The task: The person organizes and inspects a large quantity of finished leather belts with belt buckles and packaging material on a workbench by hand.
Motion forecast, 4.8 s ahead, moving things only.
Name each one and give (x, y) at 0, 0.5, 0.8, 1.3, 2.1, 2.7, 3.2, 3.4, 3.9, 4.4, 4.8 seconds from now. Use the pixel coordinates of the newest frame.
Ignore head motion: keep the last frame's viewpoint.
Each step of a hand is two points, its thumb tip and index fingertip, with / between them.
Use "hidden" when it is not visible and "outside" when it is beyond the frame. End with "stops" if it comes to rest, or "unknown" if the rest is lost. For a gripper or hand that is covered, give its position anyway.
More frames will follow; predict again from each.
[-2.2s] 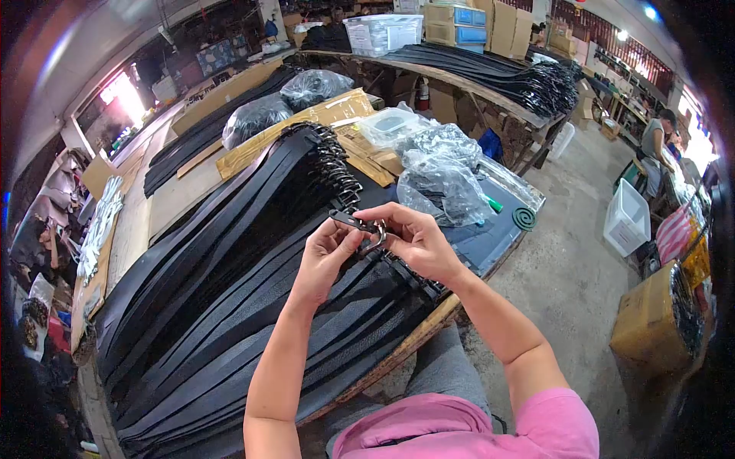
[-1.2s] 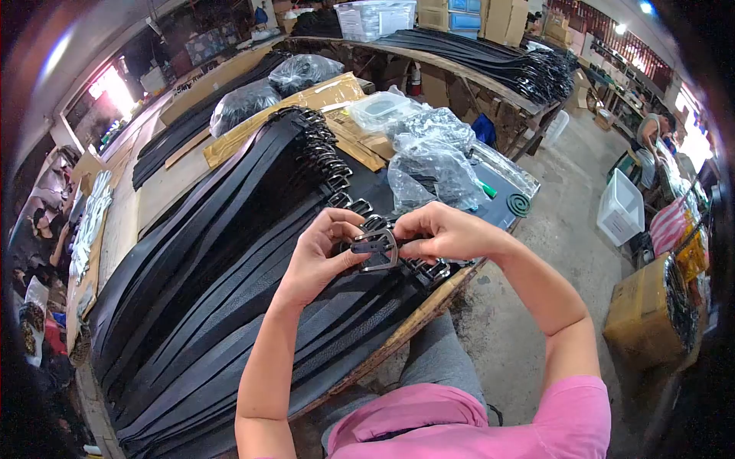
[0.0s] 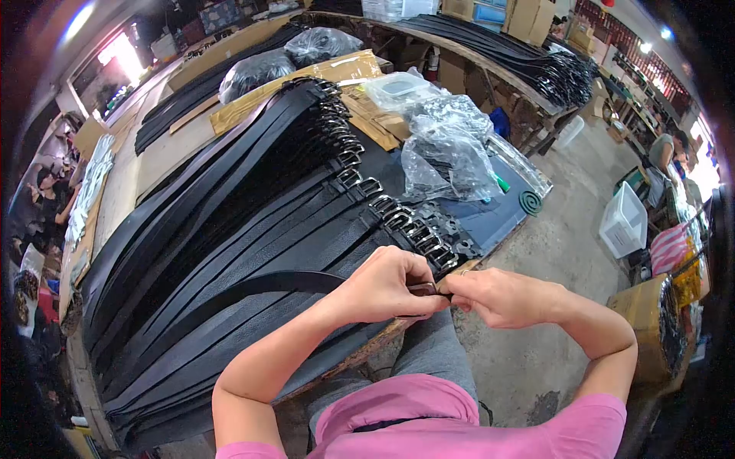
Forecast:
black leather belt with metal buckle: (270, 281) (307, 272) (243, 249) (202, 290) (262, 281) (262, 281) (262, 281) (262, 281) hidden hidden hidden
black leather belt with metal buckle: (258, 252) (258, 252) (258, 252) (258, 252) (258, 252) (258, 252) (260, 259) (260, 244) (242, 268) (240, 284) (240, 286)
black plastic hang tag: (443, 295) (463, 200) (467, 144) (384, 187) hidden hidden hidden hidden hidden hidden hidden
black plastic hang tag: hidden hidden hidden hidden hidden hidden (435, 159) (450, 158) (363, 202) (363, 187) (347, 182)
left hand: (440, 302)/(423, 299) (301, 293)/(297, 256) (105, 354)/(102, 338) (67, 392)/(58, 380) (123, 393)/(119, 386) (301, 214)/(303, 204) (367, 190)/(361, 188) (360, 176)/(354, 175) (338, 169)/(337, 171) (342, 186)/(338, 181) (354, 202)/(347, 195)
right hand: (467, 308)/(459, 299) (459, 179)/(471, 204) (459, 136)/(475, 151) (382, 184)/(394, 191) (449, 173)/(445, 169) (445, 170)/(448, 171) (450, 161)/(447, 153) (450, 160)/(448, 154) (373, 212)/(367, 205) (371, 197)/(366, 170) (371, 205)/(351, 177)

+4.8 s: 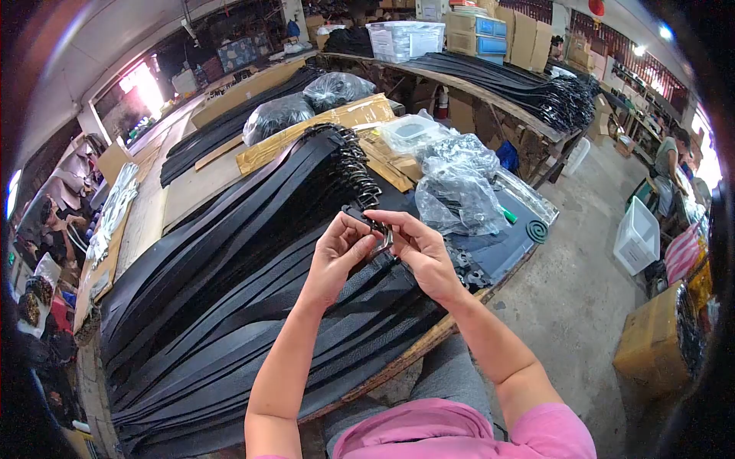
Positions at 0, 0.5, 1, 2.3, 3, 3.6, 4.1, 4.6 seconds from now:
black leather belt with metal buckle: (270, 312) (263, 308) (267, 309) (289, 279) (228, 336) (240, 333) (271, 336) (241, 355)
black plastic hang tag: (367, 221) (394, 272) (404, 290) (441, 207) (375, 218) (377, 221) (387, 242) hidden
left hand: (374, 238)/(367, 232) (385, 270)/(394, 259) (395, 295)/(398, 284) (156, 343)/(161, 324) (66, 393)/(59, 380) (86, 406)/(78, 388) (139, 429)/(134, 408) (138, 414)/(137, 406)
right hand: (387, 240)/(370, 217) (414, 279)/(407, 281) (412, 296)/(422, 299) (437, 206)/(465, 214) (374, 217)/(368, 218) (374, 222)/(368, 222) (385, 248)/(377, 240) (387, 270)/(370, 255)

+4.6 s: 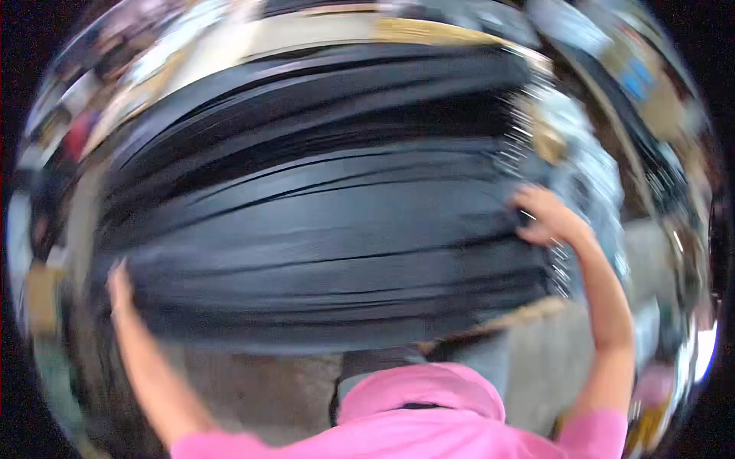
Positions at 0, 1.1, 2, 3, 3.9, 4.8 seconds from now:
black leather belt with metal buckle: (310, 247) (380, 227) (380, 227) hidden hidden hidden
black leather belt with metal buckle: (310, 184) (310, 184) (310, 184) (374, 152) (374, 187) (375, 198)
black plastic hang tag: hidden hidden hidden hidden (598, 184) (570, 218)
left hand: (121, 271)/(122, 259) (118, 284)/(112, 267) (475, 156)/(478, 148) (530, 137)/(525, 135) (567, 185)/(560, 176) (571, 193)/(566, 184)
right hand: (523, 232)/(514, 206) (536, 216)/(528, 188) (581, 203)/(580, 202) (584, 184)/(583, 181) (598, 201)/(591, 196) (569, 241)/(566, 209)

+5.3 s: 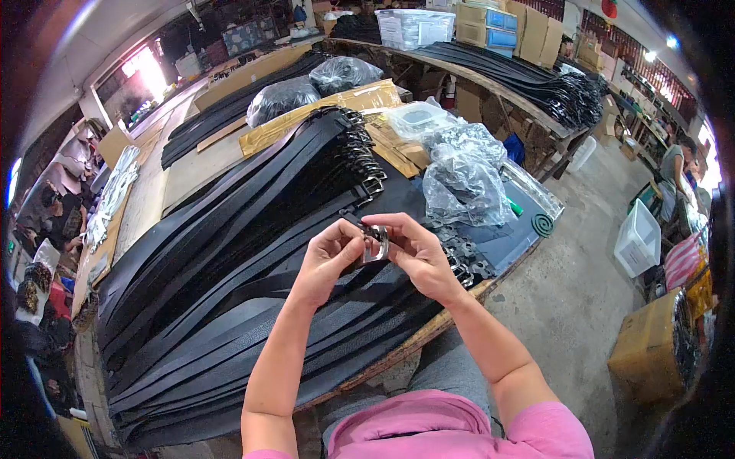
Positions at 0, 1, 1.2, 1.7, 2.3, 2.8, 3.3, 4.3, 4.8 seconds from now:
black leather belt with metal buckle: (258, 289) (266, 287) (263, 287) (281, 291) (321, 265) (296, 304) (272, 330) (287, 312) hidden
black leather belt with metal buckle: hidden (274, 248) (274, 248) (274, 248) (274, 248) (274, 248) (274, 248) (274, 248) (281, 234)
black plastic hang tag: (363, 226) (397, 275) (401, 284) (432, 311) (472, 200) (470, 193) (407, 223) hidden hidden
left hand: (362, 241)/(361, 241) (388, 279)/(395, 262) (392, 295)/(395, 283) (426, 318)/(411, 318) (270, 297)/(276, 272) (77, 372)/(74, 361) (74, 396)/(67, 387) (233, 277)/(233, 268) (372, 188)/(369, 185)
right hand: (383, 250)/(370, 215) (416, 280)/(416, 282) (416, 292)/(420, 294) (440, 315)/(439, 319) (469, 189)/(476, 206) (462, 187)/(476, 199) (401, 224)/(420, 233) (464, 198)/(467, 197) (475, 188)/(474, 187)

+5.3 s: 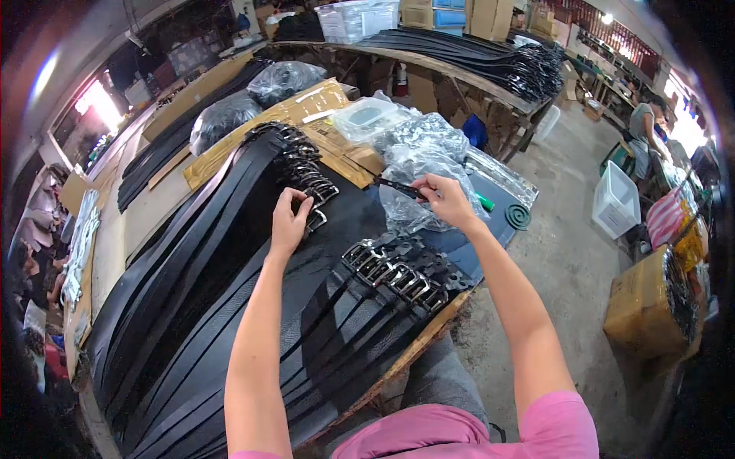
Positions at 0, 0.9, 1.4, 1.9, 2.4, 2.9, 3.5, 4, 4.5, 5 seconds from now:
black leather belt with metal buckle: (230, 287) (188, 388) (195, 392) (197, 378) (208, 371) (213, 365) (241, 313) (222, 354) (246, 370) (266, 355)
black plastic hang tag: (401, 188) (280, 262) (296, 288) (329, 306) (362, 337) (403, 327) (438, 212) (430, 183) (371, 248) hidden
left hand: (310, 200)/(303, 199) (288, 270)/(281, 265) (309, 293)/(300, 279) (325, 321)/(310, 279) (348, 354)/(357, 330) (387, 327)/(367, 327) (211, 346)/(208, 317) unknown
right hand: (423, 190)/(417, 189) (317, 278)/(293, 246) (329, 295)/(297, 275) (367, 303)/(337, 292) (378, 344)/(384, 332) (396, 314)/(399, 321) (435, 197)/(435, 214) (415, 173)/(424, 182) (364, 250)/(386, 251) (428, 195)/(425, 191)

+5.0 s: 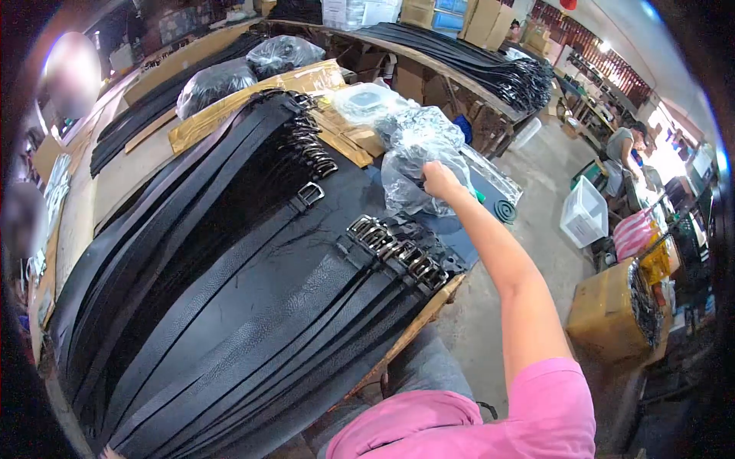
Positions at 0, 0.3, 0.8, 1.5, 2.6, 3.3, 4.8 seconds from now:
black leather belt with metal buckle: (207, 287) (207, 287) (189, 289) (177, 292) (203, 333) (200, 351) (216, 324)
black plastic hang tag: hidden hidden (417, 180) (420, 188) (357, 251) (398, 296) hidden
left hand: (117, 456)/(107, 444) (131, 332)/(132, 316) (309, 196)/(303, 194) (293, 167)/(294, 168) (358, 263)/(357, 255) (383, 311)/(383, 288) unknown
right hand: (427, 181)/(424, 177) (426, 185)/(425, 183) (426, 184)/(426, 181) (433, 172)/(422, 172) (386, 271)/(363, 244) (416, 301)/(418, 300) (494, 134)/(483, 125)

